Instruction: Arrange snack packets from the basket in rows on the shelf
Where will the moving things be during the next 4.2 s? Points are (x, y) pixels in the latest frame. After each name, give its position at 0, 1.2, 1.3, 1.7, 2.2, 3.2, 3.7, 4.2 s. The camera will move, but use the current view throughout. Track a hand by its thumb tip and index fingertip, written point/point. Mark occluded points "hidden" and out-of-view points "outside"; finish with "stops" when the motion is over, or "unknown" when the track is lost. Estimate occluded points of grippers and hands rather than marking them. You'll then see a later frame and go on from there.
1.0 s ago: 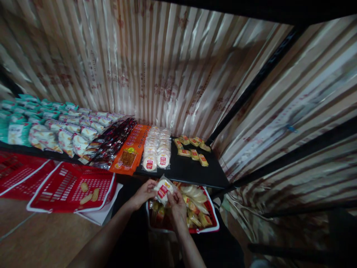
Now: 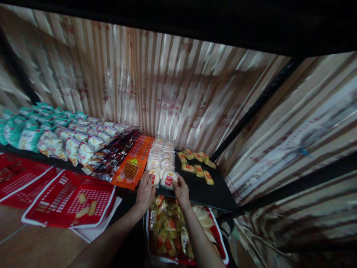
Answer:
left hand: (152, 185)/(154, 174) (148, 169)/(146, 162) (148, 165)/(146, 159) (152, 162)/(151, 159) (152, 151)/(150, 149) unknown
right hand: (173, 180)/(174, 174) (154, 180)/(159, 169) stops

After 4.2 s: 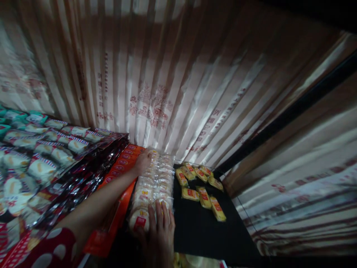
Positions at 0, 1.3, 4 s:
left hand: (151, 154)/(151, 149) (157, 236)/(161, 215) (159, 227)/(160, 211)
right hand: (140, 225)/(149, 206) (177, 212)/(179, 200) (176, 164)/(172, 160)

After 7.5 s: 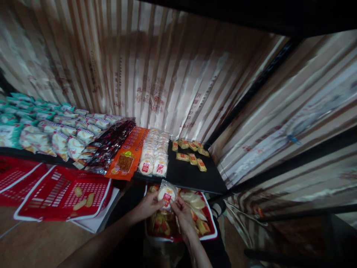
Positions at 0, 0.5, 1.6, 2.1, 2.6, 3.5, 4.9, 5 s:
white round cracker packet with red label: (166, 196) (162, 173) (160, 168) stops
white round cracker packet with red label: hidden hidden hidden hidden hidden (173, 196) (147, 171) (146, 169)
left hand: (167, 202)/(166, 201) (153, 185)/(160, 177) (152, 184)/(156, 175) (158, 193)/(161, 191) unknown
right hand: (171, 200)/(171, 197) (165, 175)/(166, 176) (162, 173)/(167, 167) (178, 192)/(176, 189) (192, 201)/(187, 199) (184, 193)/(181, 193) (155, 175)/(154, 166) (152, 177)/(149, 170)

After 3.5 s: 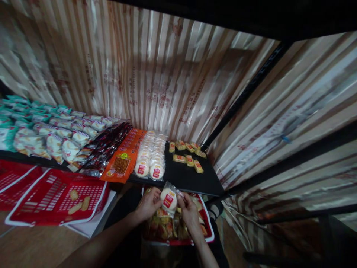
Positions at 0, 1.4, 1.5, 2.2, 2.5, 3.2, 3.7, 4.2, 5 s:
white round cracker packet with red label: (168, 199) (142, 173) (141, 171) stops
left hand: (161, 202)/(161, 196) (139, 178)/(136, 172) (139, 177)/(136, 172) (141, 175)/(140, 170) (142, 175)/(142, 169) (143, 173)/(142, 168) (144, 175)/(144, 168) (142, 173)/(142, 168) (150, 189)/(155, 191)
right hand: (179, 195)/(177, 196) (150, 177)/(150, 168) (147, 180)/(144, 172) (157, 175)/(157, 168) (157, 174)/(158, 167) (155, 174)/(158, 167) (148, 153)/(149, 147) (171, 158)/(168, 155) (192, 203)/(192, 197)

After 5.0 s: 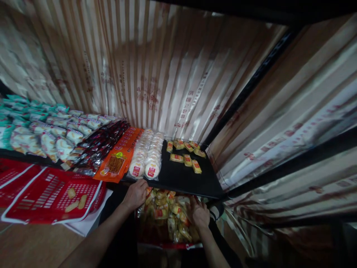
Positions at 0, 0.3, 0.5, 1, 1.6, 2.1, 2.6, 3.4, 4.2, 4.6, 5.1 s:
white round cracker packet with red label: hidden (182, 201) (183, 202) (168, 201) (155, 197) (153, 211) (151, 177) (152, 171) stops
white round cracker packet with red label: hidden hidden hidden hidden hidden hidden hidden (185, 205) (185, 205) (187, 205) (170, 204)
left hand: (144, 189)/(148, 191) (144, 189)/(148, 192) (146, 190)/(149, 193) (156, 204)/(161, 191) (152, 199)/(152, 197) (147, 210)/(151, 198) (144, 197)/(150, 184) (138, 183)/(141, 171) (138, 188)/(145, 183) (139, 190)/(147, 189) (149, 207)/(158, 191)
right hand: (189, 204)/(189, 198) (188, 203)/(186, 201) (191, 202)/(188, 205) (176, 200)/(176, 203) (162, 203)/(163, 197) (156, 208)/(157, 205) (155, 176)/(156, 177) (153, 175)/(158, 166) (190, 207)/(190, 200) (192, 207)/(191, 208) (179, 213)/(181, 210)

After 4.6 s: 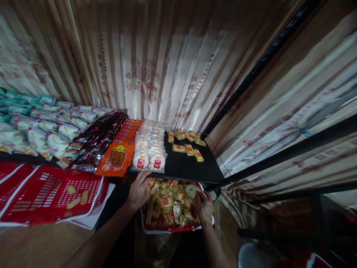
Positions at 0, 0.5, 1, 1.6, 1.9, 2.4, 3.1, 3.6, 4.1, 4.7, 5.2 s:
white round cracker packet with red label: (192, 192) (179, 194) (157, 187) (152, 178) (143, 169) (140, 164) (142, 161) (141, 165) stops
white round cracker packet with red label: hidden hidden hidden hidden hidden hidden hidden hidden (193, 202) (182, 196) (165, 192)
left hand: (146, 183)/(154, 181) (158, 198)/(166, 182) (153, 189)/(154, 185) (148, 179)/(147, 171) (140, 174)/(135, 163) (141, 172)/(140, 163) (142, 169)/(141, 161) (140, 174)/(141, 164) (150, 192)/(155, 191) (164, 201)/(165, 196) (161, 192)/(159, 189)
right hand: (197, 194)/(196, 194) (188, 201)/(189, 198) (167, 189)/(167, 187) (157, 176)/(157, 180) (148, 168)/(150, 172) (145, 163)/(147, 161) (158, 165)/(161, 159) (183, 186)/(181, 182) (193, 206)/(191, 199) (191, 194)/(186, 187) (169, 195)/(167, 191)

